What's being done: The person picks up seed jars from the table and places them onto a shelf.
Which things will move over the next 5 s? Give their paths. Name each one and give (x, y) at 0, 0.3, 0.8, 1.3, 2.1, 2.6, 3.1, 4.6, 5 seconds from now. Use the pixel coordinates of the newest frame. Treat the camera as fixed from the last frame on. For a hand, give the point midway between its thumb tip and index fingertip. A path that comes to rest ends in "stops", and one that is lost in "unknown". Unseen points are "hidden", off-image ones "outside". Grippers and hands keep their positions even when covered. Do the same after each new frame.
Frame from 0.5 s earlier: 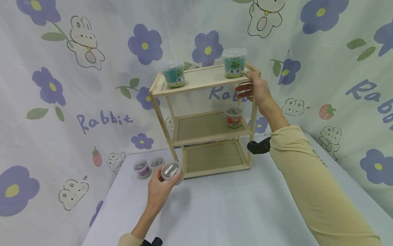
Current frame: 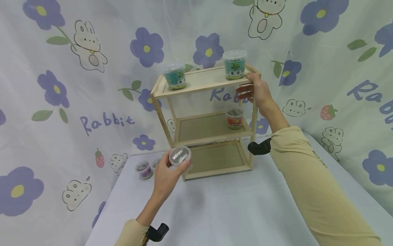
small seed jar with red label: (181, 158) (187, 143) (191, 131) (189, 129) stops
left hand: (177, 157) (184, 142) (186, 127) (184, 124) (183, 123) (182, 123) (181, 127) (150, 161) (149, 169)

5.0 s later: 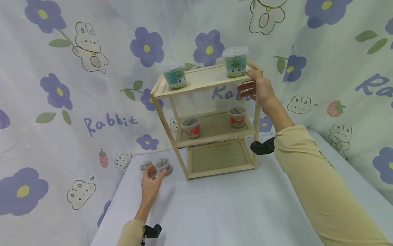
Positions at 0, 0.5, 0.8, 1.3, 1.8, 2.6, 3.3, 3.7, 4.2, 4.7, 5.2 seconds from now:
small seed jar with purple label: (163, 167) (163, 167) (163, 167) (162, 165) (161, 165) (169, 167) (174, 178) (187, 176) (200, 169) (213, 157) (225, 152)
left hand: (151, 169) (155, 175) (153, 170) (155, 166) (154, 165) (163, 166) (169, 177) (181, 177) (195, 170) (206, 156) (219, 151)

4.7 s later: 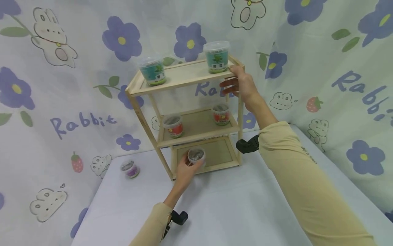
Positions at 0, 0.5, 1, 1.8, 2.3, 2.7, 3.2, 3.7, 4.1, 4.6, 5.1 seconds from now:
small seed jar with purple label: (196, 157) (209, 151) (222, 148) (222, 149) stops
left hand: (190, 155) (204, 149) (217, 146) (217, 147) (216, 148) (209, 152) (199, 163) (184, 177) (174, 184) (158, 187) (130, 179)

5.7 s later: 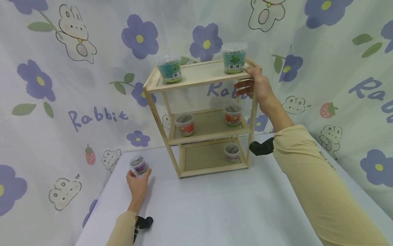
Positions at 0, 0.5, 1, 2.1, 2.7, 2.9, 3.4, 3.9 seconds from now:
small seed jar with purple label: (139, 165) (137, 163) (138, 164) (138, 165) (145, 175) (151, 179) (167, 184) (184, 180)
left hand: (131, 171) (127, 164) (127, 163) (129, 163) (135, 173) (141, 177) (159, 182) (178, 179)

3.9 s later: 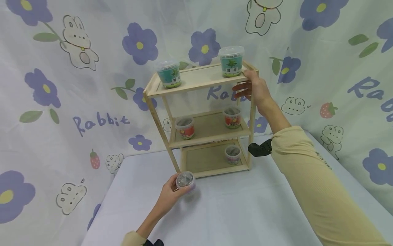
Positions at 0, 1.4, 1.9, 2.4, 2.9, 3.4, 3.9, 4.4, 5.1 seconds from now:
small seed jar with purple label: (185, 182) (197, 158) (191, 158) (192, 159) (192, 159) stops
small seed jar with red label: (232, 118) (232, 118) (232, 118) (232, 118) (232, 118) (232, 118) (232, 118) (231, 119) (247, 143)
left hand: (180, 181) (191, 156) (185, 156) (184, 156) (183, 158) (182, 158) (181, 154) (178, 161) (153, 162)
right hand: (234, 75) (235, 75) (234, 75) (234, 75) (234, 75) (234, 75) (234, 75) (244, 96) (256, 121)

